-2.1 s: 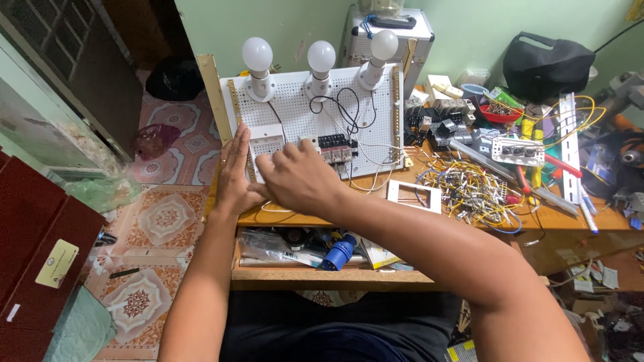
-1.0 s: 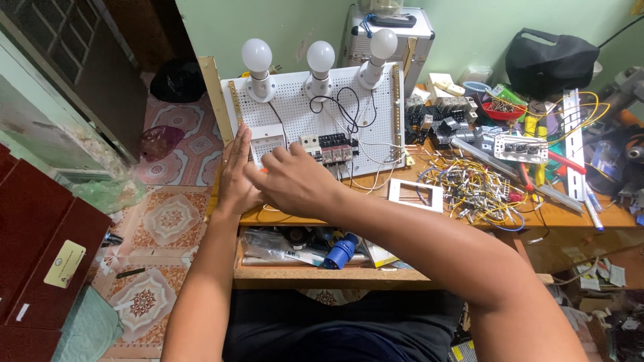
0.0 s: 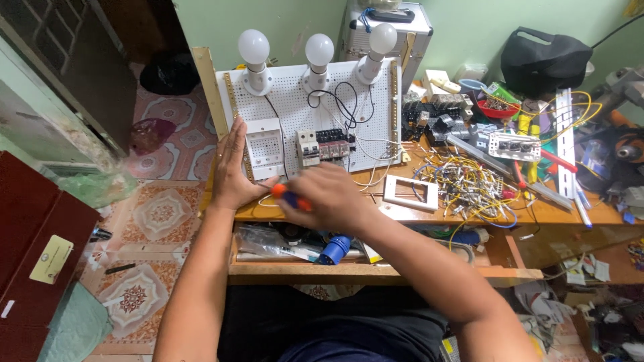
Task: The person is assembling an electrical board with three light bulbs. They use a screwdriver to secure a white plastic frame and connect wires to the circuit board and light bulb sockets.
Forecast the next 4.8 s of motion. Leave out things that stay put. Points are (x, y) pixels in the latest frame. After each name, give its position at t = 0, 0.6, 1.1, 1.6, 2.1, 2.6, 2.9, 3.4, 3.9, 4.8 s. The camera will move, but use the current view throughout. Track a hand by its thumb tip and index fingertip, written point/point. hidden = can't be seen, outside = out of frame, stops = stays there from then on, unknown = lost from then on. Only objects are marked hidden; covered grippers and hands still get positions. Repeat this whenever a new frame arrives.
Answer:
orange and blue screwdriver: (288, 196) (421, 184) (418, 178) (417, 172) (414, 167) (412, 167) (413, 162) (413, 164) (409, 162) (412, 168)
right hand: (280, 206)/(288, 193) (419, 180)/(430, 182) (414, 176)/(426, 176) (412, 172)/(423, 168) (410, 176)/(416, 166) (410, 174)/(413, 162) (413, 162)/(418, 150) (412, 164)/(421, 154) (411, 161)/(412, 153) (410, 174)/(414, 167)

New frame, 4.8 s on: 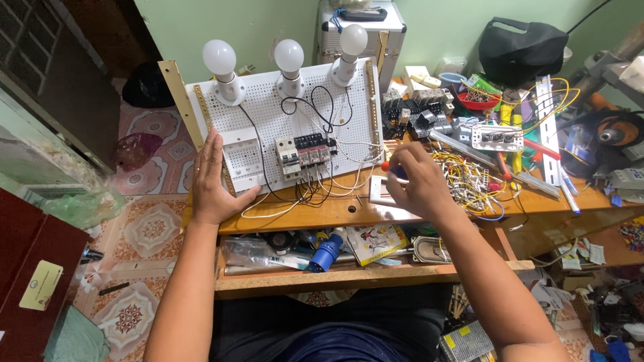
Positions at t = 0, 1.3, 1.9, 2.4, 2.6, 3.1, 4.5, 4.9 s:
orange and blue screwdriver: (391, 168) (400, 170) (400, 169) (399, 170) (398, 170) (391, 169) (406, 220) (455, 225)
left hand: (260, 187)/(219, 133) (223, 171)/(221, 164) (367, 169)/(369, 167) (364, 167)/(367, 156) (363, 168)/(364, 161) (368, 161)/(367, 159) (360, 245)/(353, 204) (234, 217)/(156, 170)
right hand: (390, 174)/(393, 167) (399, 172)/(401, 156) (394, 170)/(397, 158) (394, 174)/(396, 161) (395, 176)/(393, 160) (396, 172)/(393, 159) (423, 220)/(422, 212) (472, 227)/(470, 218)

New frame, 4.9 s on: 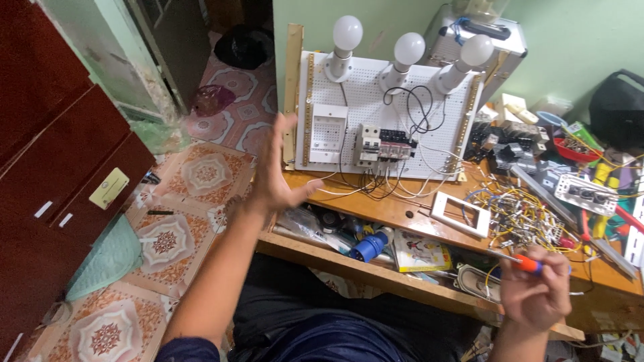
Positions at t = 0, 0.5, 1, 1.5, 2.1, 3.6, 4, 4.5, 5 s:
orange and blue screwdriver: (526, 264) (523, 262) (453, 185) (376, 127) (369, 126) hidden hidden hidden hidden
left hand: (323, 180)/(280, 116) (326, 167)/(311, 101) (332, 165)/(317, 104) (323, 163)/(321, 102) (333, 167)/(322, 102) (326, 162)/(325, 102) stops
right hand: (545, 272)/(547, 262) (540, 272)/(542, 263) (466, 187)/(470, 184) (381, 130)/(379, 127) (374, 128)/(371, 127) (357, 133)/(354, 123) (355, 132)/(353, 128) (344, 135)/(351, 129) (343, 133)/(352, 125)

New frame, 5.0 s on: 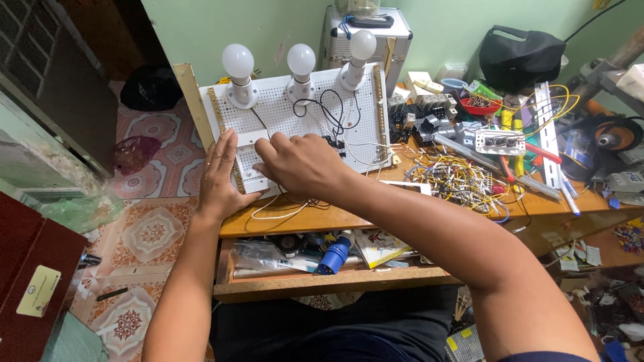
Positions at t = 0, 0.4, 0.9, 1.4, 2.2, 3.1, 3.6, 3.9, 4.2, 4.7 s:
right hand: (262, 164)/(269, 153) (265, 158)/(284, 148) (257, 159)/(280, 146) (263, 163)/(281, 148) (266, 151)/(289, 148) (265, 153)/(287, 145) (264, 154)/(288, 145) (267, 160)/(279, 148) (267, 159)/(278, 147) (271, 159)/(292, 151)

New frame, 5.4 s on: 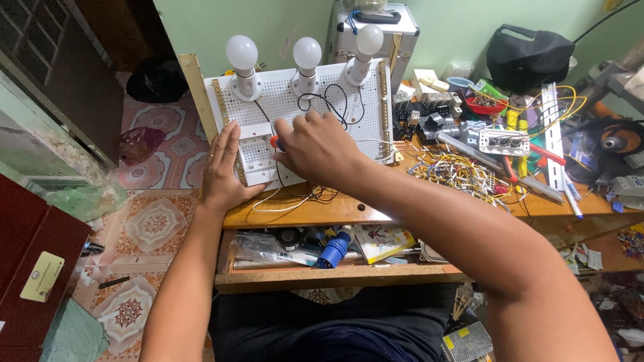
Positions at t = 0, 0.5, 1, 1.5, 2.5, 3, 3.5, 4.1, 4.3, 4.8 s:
orange and blue screwdriver: (276, 142) (276, 140) hidden hidden (273, 172) (273, 174) (276, 170) (266, 175) (266, 175) (271, 174)
right hand: (273, 149)/(295, 138) (280, 150)/(297, 139) (278, 159)/(278, 147) (277, 158)/(275, 144) (276, 177)/(279, 167) (274, 182)/(277, 168) (277, 177)/(281, 166) (267, 187)/(274, 178) (270, 189)/(274, 177) (274, 184)/(277, 173)

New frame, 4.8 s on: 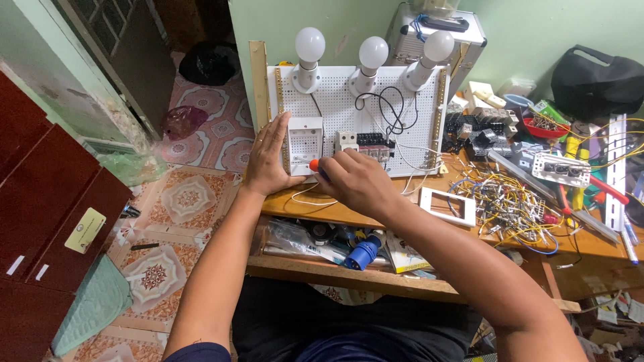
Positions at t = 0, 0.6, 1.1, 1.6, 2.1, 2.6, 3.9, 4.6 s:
orange and blue screwdriver: (317, 166) (313, 165) (299, 177) (304, 185) (304, 179) (314, 166) (305, 171) (335, 141)
left hand: (306, 178)/(289, 113) (308, 175)/(290, 112) (278, 158)/(291, 114) (294, 168)/(292, 114) (305, 174)/(296, 113) (308, 172)/(296, 115) (315, 174)/(298, 115) (311, 178)/(296, 110)
right hand: (318, 175)/(323, 166) (313, 181)/(313, 173) (297, 193)/(294, 183) (299, 200)/(297, 188) (301, 199)/(297, 188) (302, 182)/(299, 173) (303, 188)/(305, 184) (341, 144)/(340, 146)

